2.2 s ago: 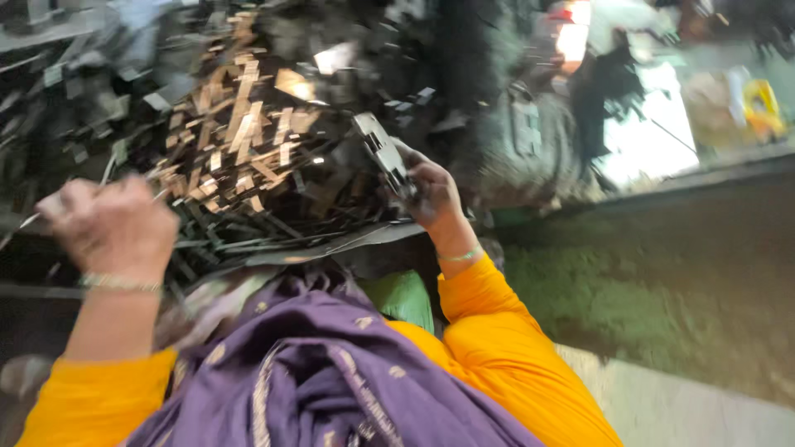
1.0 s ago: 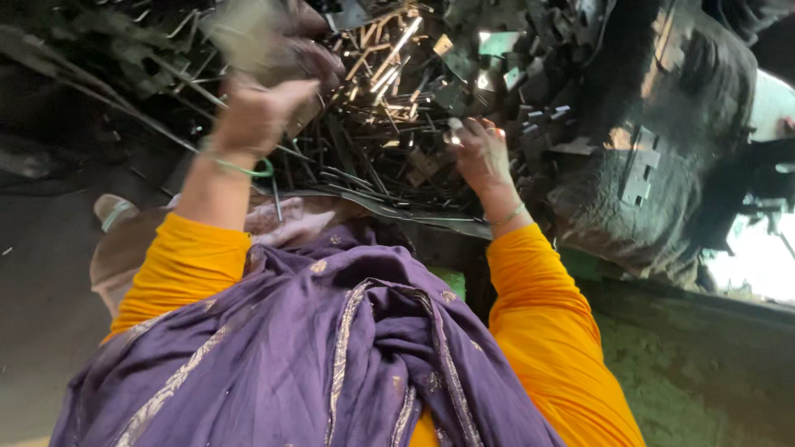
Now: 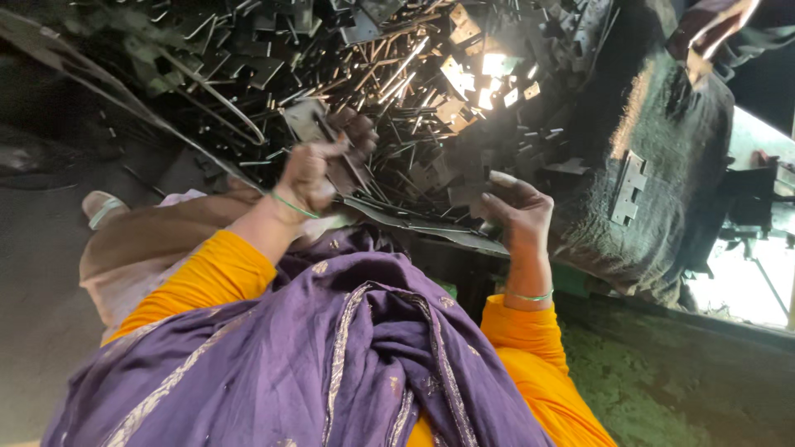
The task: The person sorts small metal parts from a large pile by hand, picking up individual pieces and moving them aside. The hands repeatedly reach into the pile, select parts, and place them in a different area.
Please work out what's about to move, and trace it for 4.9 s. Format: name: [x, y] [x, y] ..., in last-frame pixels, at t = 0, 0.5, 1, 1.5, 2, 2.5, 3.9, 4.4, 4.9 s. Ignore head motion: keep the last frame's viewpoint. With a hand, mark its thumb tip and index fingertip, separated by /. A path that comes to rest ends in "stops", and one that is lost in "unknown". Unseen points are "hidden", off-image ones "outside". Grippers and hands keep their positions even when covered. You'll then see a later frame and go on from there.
notched metal hinge plate: [313, 127] [413, 157] [576, 190] [737, 240] hidden hidden hidden hidden hidden
notched metal hinge plate: [470, 186] [434, 166] [589, 194] [745, 245] hidden hidden hidden hidden hidden
notched metal hinge plate: hidden hidden hidden [254, 98] [372, 118] [264, 31] [388, 134] [645, 147] hidden
left hand: [344, 130]/[351, 112] [420, 188]/[416, 164] [280, 119]/[254, 98] [273, 113]/[242, 103] [346, 91]/[340, 75] [314, 63]/[317, 35] [397, 142]/[389, 124] [303, 73]/[304, 76] [379, 118]/[380, 122]
right hand: [480, 197]/[488, 174] [435, 205]/[441, 181] [591, 228]/[601, 204] [705, 260]/[734, 252] [623, 177]/[636, 165] [474, 141]/[486, 120] [420, 177]/[418, 147] [621, 188]/[639, 165] [548, 135]/[567, 106]

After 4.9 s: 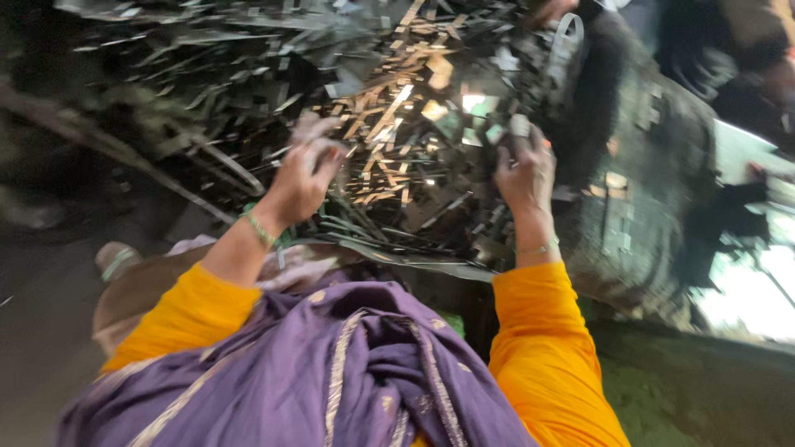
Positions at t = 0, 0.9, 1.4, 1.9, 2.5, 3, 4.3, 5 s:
notched metal hinge plate: [317, 139] [242, 125] [312, 184] [412, 168] [526, 193] hidden hidden hidden
notched metal hinge plate: hidden [475, 161] [373, 169] [424, 166] [540, 195] hidden hidden hidden
notched metal hinge plate: hidden hidden hidden hidden [270, 128] [243, 159] [324, 170] [328, 183]
left hand: [337, 154]/[339, 157] [240, 130]/[234, 129] [292, 152]/[325, 146] [290, 105]/[250, 79] [269, 137]/[265, 134] [185, 108]/[242, 108] [343, 172]/[343, 170] [328, 158]/[347, 152]
right hand: [505, 152]/[517, 124] [501, 146]/[506, 133] [376, 186]/[372, 167] [434, 193]/[429, 156] [542, 212]/[553, 178] [586, 209]/[601, 189] [447, 207]/[462, 168] [423, 181]/[429, 153]

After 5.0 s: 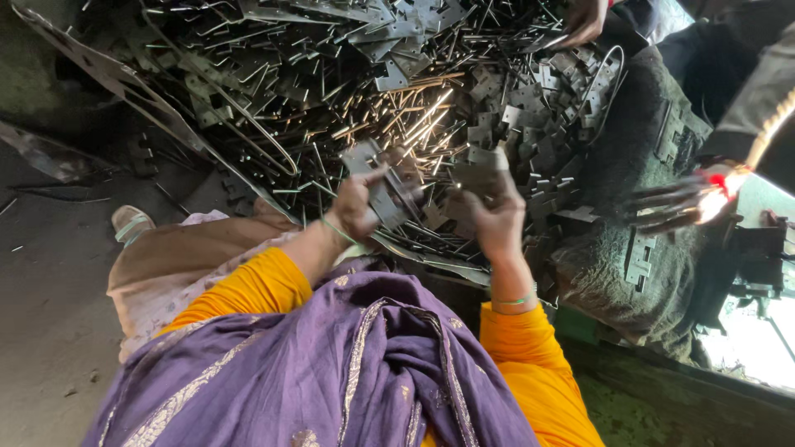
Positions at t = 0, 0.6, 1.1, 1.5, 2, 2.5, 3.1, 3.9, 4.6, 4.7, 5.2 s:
U-shaped metal strip tongs: hidden hidden [219, 95] [317, 158] [492, 124] [494, 200] [474, 154] [468, 132] [550, 243] [541, 249] [479, 165]
notched metal hinge plate: [376, 184] [591, 187] hidden hidden hidden hidden hidden hidden hidden hidden hidden
notched metal hinge plate: [475, 184] [595, 176] hidden hidden hidden hidden hidden hidden hidden hidden hidden
left hand: [380, 160]/[399, 156] [330, 160]/[291, 119] [297, 122]/[260, 95] [370, 247]/[367, 203] [394, 263]/[399, 225] [317, 235]/[318, 225] [315, 239]/[316, 234] [306, 234]/[307, 231] [294, 237]/[294, 233] [297, 237]/[297, 232] [329, 227]/[334, 214]
right hand: [467, 195]/[476, 169] [578, 207]/[595, 185] [551, 204]/[560, 183] [379, 190]/[345, 196] [467, 184]/[474, 145] [496, 235]/[525, 196] [467, 193]/[482, 150] [456, 185]/[480, 138] [565, 285]/[572, 234] [566, 290]/[573, 246] [477, 222]/[494, 191]

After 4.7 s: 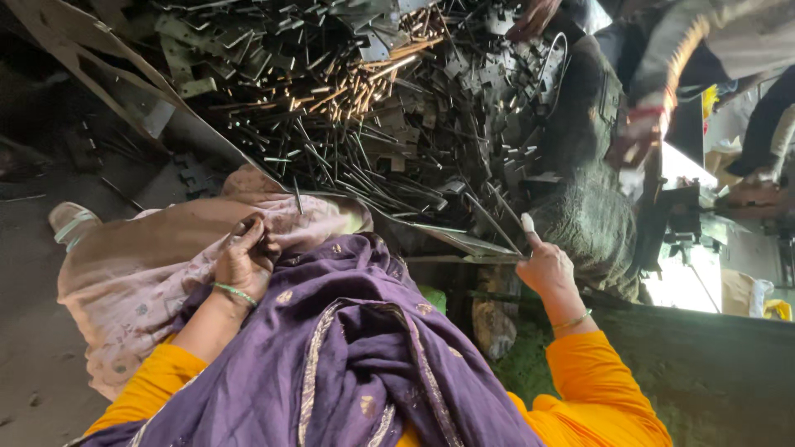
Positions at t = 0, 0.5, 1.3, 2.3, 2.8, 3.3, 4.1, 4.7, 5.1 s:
U-shaped metal strip tongs: [501, 223] [441, 143] [114, 200] [96, 266] [91, 271] [85, 268] [94, 267] [94, 264] [89, 263]
notched metal hinge plate: hidden hidden hidden [418, 121] [438, 158] [498, 155] hidden hidden hidden
left hand: [257, 223]/[257, 218] [293, 211]/[297, 198] [171, 232]/[123, 185] [117, 269]/[88, 243] [111, 273]/[97, 251] [109, 269]/[97, 249] [115, 270]/[97, 248] [114, 269]/[99, 250] [111, 267]/[85, 239]
right hand: [524, 260]/[529, 219] [443, 199]/[456, 168] [398, 117]/[427, 113] [414, 140]/[430, 128] [449, 150]/[448, 138] [493, 143]/[506, 124] [415, 104]/[424, 103] [430, 100]/[445, 96] [417, 119]/[435, 108]

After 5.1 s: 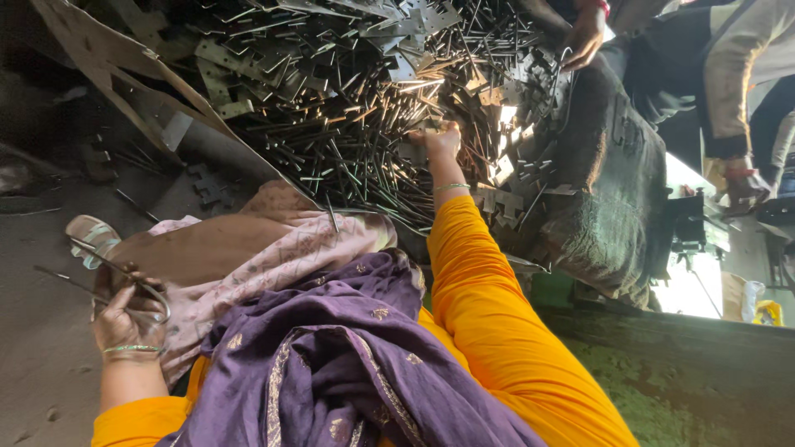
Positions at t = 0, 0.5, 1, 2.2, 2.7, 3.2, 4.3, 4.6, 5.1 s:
U-shaped metal strip tongs: [109, 278] [104, 281] [106, 283] [96, 287] [99, 289] [109, 283] [93, 284] stops
notched metal hinge plate: [416, 145] [452, 142] [514, 192] hidden hidden hidden hidden hidden hidden
notched metal hinge plate: hidden hidden hidden hidden [457, 129] [530, 168] hidden hidden hidden
notched metal hinge plate: hidden hidden hidden hidden hidden hidden [433, 123] [464, 143] [492, 153]
left hand: [131, 281]/[105, 255] [126, 283]/[117, 264] [123, 286]/[117, 270] [113, 294]/[113, 277] [114, 293]/[115, 272] [123, 287]/[125, 274] [109, 291]/[98, 271] [111, 290]/[107, 279] [113, 288]/[116, 277]
right hand: [423, 130]/[440, 119] [462, 150]/[472, 138] [534, 198]/[544, 177] [428, 111]/[447, 110] [450, 121]/[472, 120] [542, 177]/[560, 160] [436, 132]/[438, 110] [485, 151]/[479, 143] [518, 146]/[514, 134]

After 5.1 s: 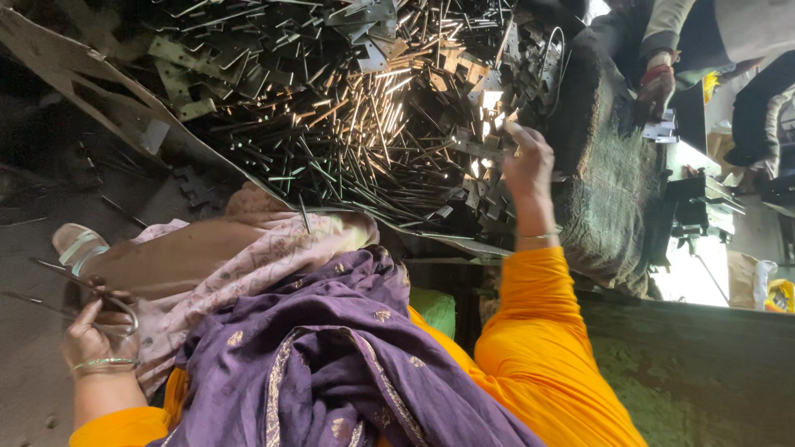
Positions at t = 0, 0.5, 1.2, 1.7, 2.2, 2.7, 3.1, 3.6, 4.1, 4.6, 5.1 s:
notched metal hinge plate: hidden hidden hidden [442, 133] [509, 151] [514, 147] [514, 147] hidden hidden hidden hidden
notched metal hinge plate: hidden hidden hidden hidden hidden hidden [407, 134] [522, 152] hidden hidden hidden
left hand: [96, 299]/[99, 287] [87, 302]/[83, 282] [88, 302]/[92, 287] [96, 300]/[94, 278] [97, 298]/[100, 281] [98, 304]/[94, 282] [95, 302]/[98, 284] [93, 302]/[94, 285] [88, 304]/[81, 284] [93, 305]/[85, 280] [93, 300]/[96, 282]
right hand: [507, 140]/[502, 127] [407, 121]/[405, 97] [417, 105]/[420, 89] [480, 146]/[468, 141] [528, 155]/[521, 143] [403, 137]/[401, 117] [412, 155]/[408, 134] [530, 173]/[530, 149] [401, 127]/[397, 111] [408, 128]/[409, 116] [424, 151]/[431, 150]

